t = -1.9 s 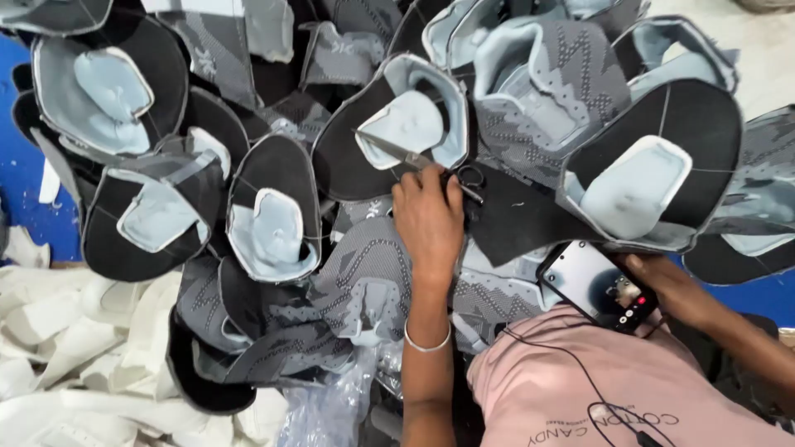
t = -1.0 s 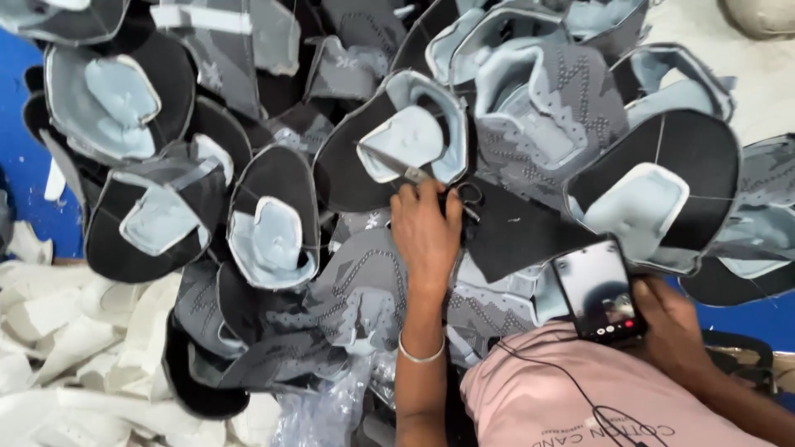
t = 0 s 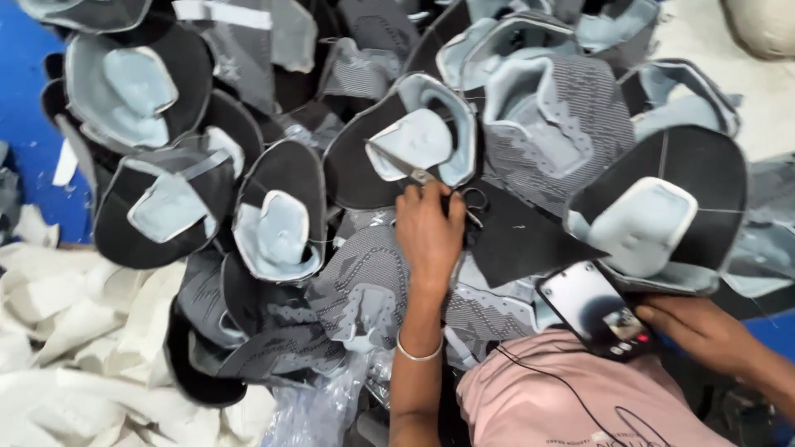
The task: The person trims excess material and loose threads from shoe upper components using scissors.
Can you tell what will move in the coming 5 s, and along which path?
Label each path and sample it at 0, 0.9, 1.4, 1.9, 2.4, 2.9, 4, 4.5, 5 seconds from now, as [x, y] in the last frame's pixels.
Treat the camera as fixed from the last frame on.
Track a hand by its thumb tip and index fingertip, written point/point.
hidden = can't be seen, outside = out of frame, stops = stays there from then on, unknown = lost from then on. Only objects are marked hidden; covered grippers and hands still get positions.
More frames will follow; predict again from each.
large metal scissors: [425, 179] [491, 112] [518, 103] [523, 126] [502, 149] [546, 132] [472, 201] [478, 182] [487, 190]
black smartphone: [595, 312] [606, 327] stops
grey knit shoe upper with black lining: [397, 143] [397, 143] [397, 143] [305, 90] [278, 88] [442, 154] [437, 146] [425, 142] [425, 158]
grey knit shoe upper with black lining: [281, 211] [281, 211] [281, 211] [281, 211] [281, 211] [281, 211] [281, 211] [258, 217] [260, 233]
left hand: [457, 195]/[442, 194] [494, 171]/[488, 147] [452, 163]/[427, 135] [285, 139]/[280, 155] [323, 160]/[300, 148] [424, 221]/[427, 184] [377, 183]/[377, 183] [331, 177]/[329, 168] [366, 188]/[336, 177]
right hand: [645, 316]/[639, 312] [550, 194]/[524, 183] [525, 155]/[506, 125] [524, 171]/[514, 156] [524, 196]/[493, 178] [567, 197]/[531, 163] [506, 199]/[474, 229] [510, 197]/[487, 212] [523, 210]/[495, 220]

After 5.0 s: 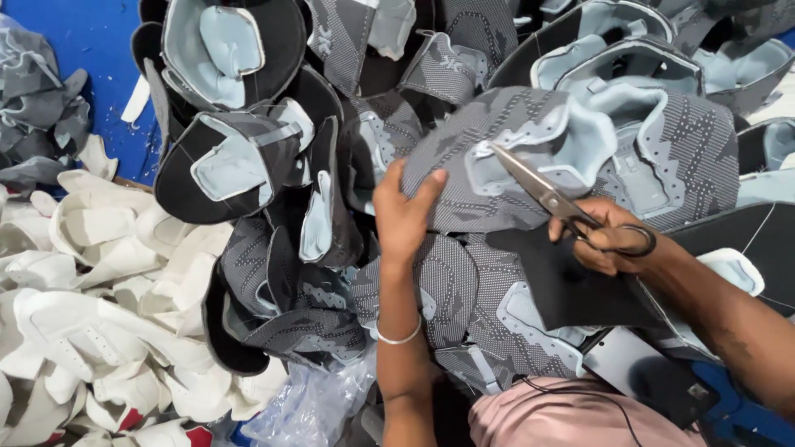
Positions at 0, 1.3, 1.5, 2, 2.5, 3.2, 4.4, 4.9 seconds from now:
large metal scissors: [562, 206] [567, 210] [562, 224] [577, 212] [556, 226] [609, 184] [558, 225] [549, 222]
grey knit shoe upper with black lining: [509, 159] [488, 165] [483, 165] [482, 165] [480, 168] [505, 180] [470, 211] [467, 208]
left hand: [442, 176]/[412, 157] [479, 190]/[473, 192] [477, 188]/[470, 188] [488, 204]/[479, 189] [475, 201]/[468, 199] [477, 195]/[460, 166] [470, 206]/[469, 204] [472, 196]/[464, 196]
right hand: [598, 236]/[559, 238] [603, 205]/[568, 241] [598, 210]/[574, 256] [615, 197]/[584, 245] [586, 215]/[569, 255] [654, 217]/[591, 224] [592, 211]/[564, 255] [581, 211]/[547, 255]

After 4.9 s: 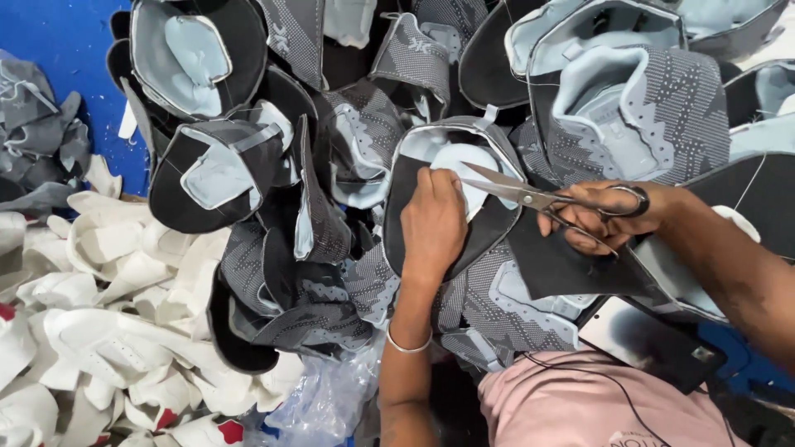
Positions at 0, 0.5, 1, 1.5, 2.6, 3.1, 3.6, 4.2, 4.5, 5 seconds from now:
large metal scissors: [543, 200] [549, 204] [563, 203] [637, 114] [606, 130] [637, 191] [635, 191] [629, 123] [618, 147] [620, 128]
grey knit shoe upper with black lining: [455, 196] [460, 195] [461, 201] [471, 125] [499, 200] [541, 173] [540, 183] [566, 177] [568, 208] [542, 200]
left hand: [458, 183]/[450, 183] [451, 181]/[443, 182] [427, 184]/[425, 183] [433, 237]/[438, 229] [479, 176]/[446, 140] [497, 190]/[490, 155] [484, 178]/[481, 148] [541, 177]/[535, 138] [541, 225]/[515, 187] [511, 191]/[506, 161]
right hand: [573, 185]/[545, 234] [595, 200]/[570, 233] [599, 230]/[582, 233] [659, 159]/[625, 156] [598, 179]/[584, 166] [605, 166]/[574, 146] [593, 191]/[563, 158] [611, 190]/[573, 167] [606, 202]/[573, 175] [584, 174]/[581, 161]

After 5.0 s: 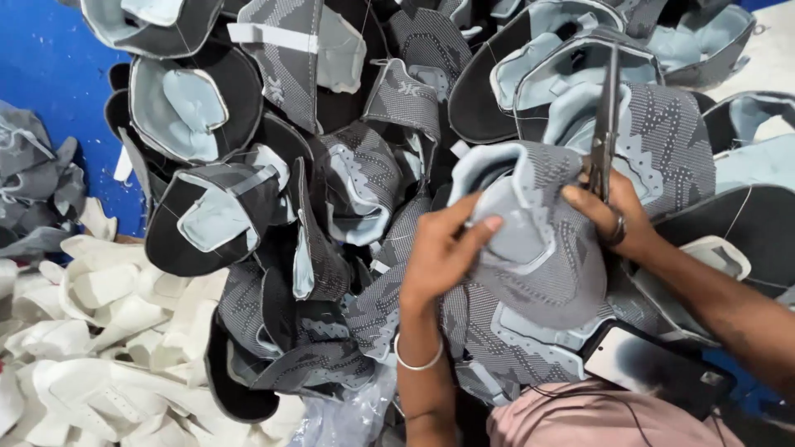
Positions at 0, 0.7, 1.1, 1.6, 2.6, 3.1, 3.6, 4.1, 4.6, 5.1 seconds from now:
large metal scissors: [602, 159] [610, 164] [630, 134] [678, 126] [553, 234] [556, 218] [523, 246] [533, 255] [552, 222] [553, 222]
grey knit shoe upper with black lining: [532, 230] [489, 197] [561, 234] [558, 224] [504, 186] [524, 153] [489, 174] [501, 191] [509, 160] [516, 160]
left hand: [501, 223]/[494, 194] [448, 226]/[442, 180] [528, 238]/[529, 197] [509, 243]/[504, 230] [430, 219]/[443, 199] [459, 217]/[461, 208] [436, 198]/[429, 186] [449, 213]/[439, 186] [440, 202]/[449, 176] [454, 208]/[456, 182]
right hand: [571, 202]/[568, 190] [615, 220]/[594, 184] [594, 198]/[584, 181] [615, 174]/[623, 155] [541, 265]/[571, 233] [548, 260]/[579, 217] [550, 274]/[538, 247] [542, 293]/[550, 266] [539, 261]/[557, 219] [545, 256]/[572, 218]

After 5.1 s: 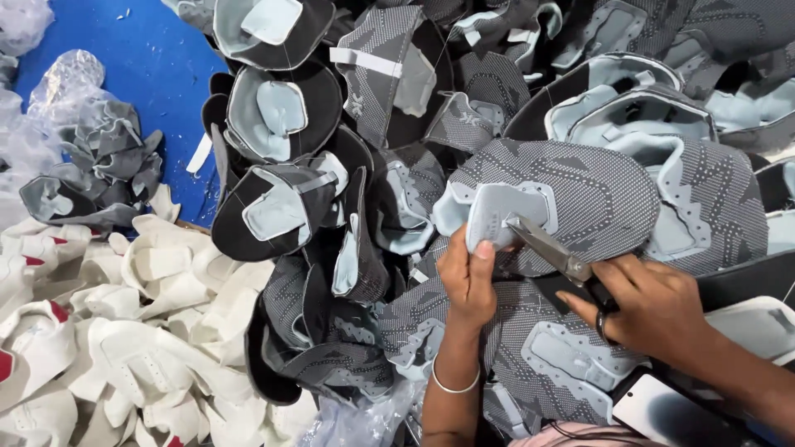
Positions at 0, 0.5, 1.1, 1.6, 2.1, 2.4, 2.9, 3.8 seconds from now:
large metal scissors: [576, 269] [570, 282] [567, 269] [570, 271] [569, 271] [688, 264] [647, 216] [661, 237]
grey knit shoe upper with black lining: [547, 205] [546, 212] [542, 205] [569, 195] [558, 198] [550, 200] [538, 232] [546, 231]
left hand: [484, 241]/[488, 219] [493, 249]/[496, 225] [496, 249]/[496, 229] [481, 255]/[491, 251] [504, 265]/[498, 248] [515, 284]/[508, 270] [527, 306]/[516, 266] [550, 254]/[543, 228]
right hand: [566, 301]/[596, 267] [563, 307]/[580, 285] [552, 300]/[586, 279] [547, 307]/[597, 283] [557, 294]/[592, 272] [617, 295]/[641, 266] [612, 263]/[617, 215] [598, 264]/[620, 223]

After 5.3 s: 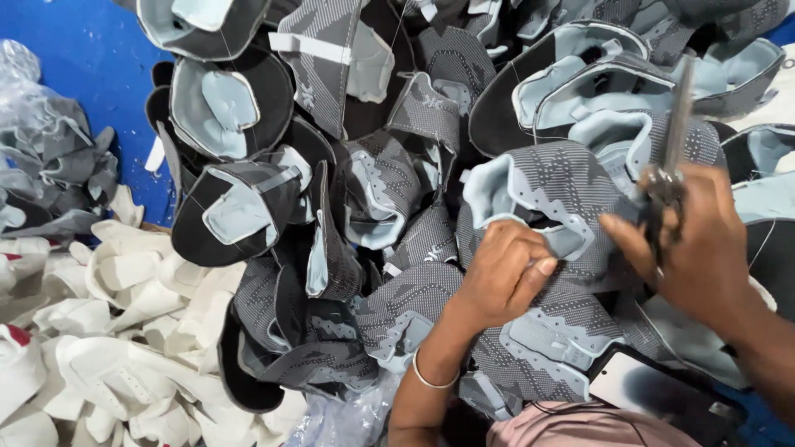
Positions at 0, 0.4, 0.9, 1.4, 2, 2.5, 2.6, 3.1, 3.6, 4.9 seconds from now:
large metal scissors: [665, 184] [608, 172] [584, 219] [523, 172] [628, 127] [632, 203] [629, 205] [653, 199] [644, 214] [585, 184]
grey knit shoe upper with black lining: [544, 211] [537, 200] [526, 198] [519, 197] [455, 163] [542, 156] [543, 158] [551, 170] [552, 197] [449, 178]
left hand: [552, 262]/[545, 258] [430, 210]/[411, 186] [505, 238]/[498, 209] [533, 249]/[528, 239] [430, 201]/[437, 198] [435, 190]/[447, 175] [461, 195]/[448, 165] [453, 213]/[455, 201] [458, 203]/[480, 196] [451, 224]/[438, 210]
right hand: [606, 234]/[642, 192] [578, 208]/[614, 169] [567, 268]/[585, 199] [518, 200]/[542, 168] [619, 173]/[617, 109] [583, 189]/[578, 136] [582, 192]/[577, 143] [604, 187]/[592, 146] [592, 224]/[573, 198] [594, 226]/[567, 167]

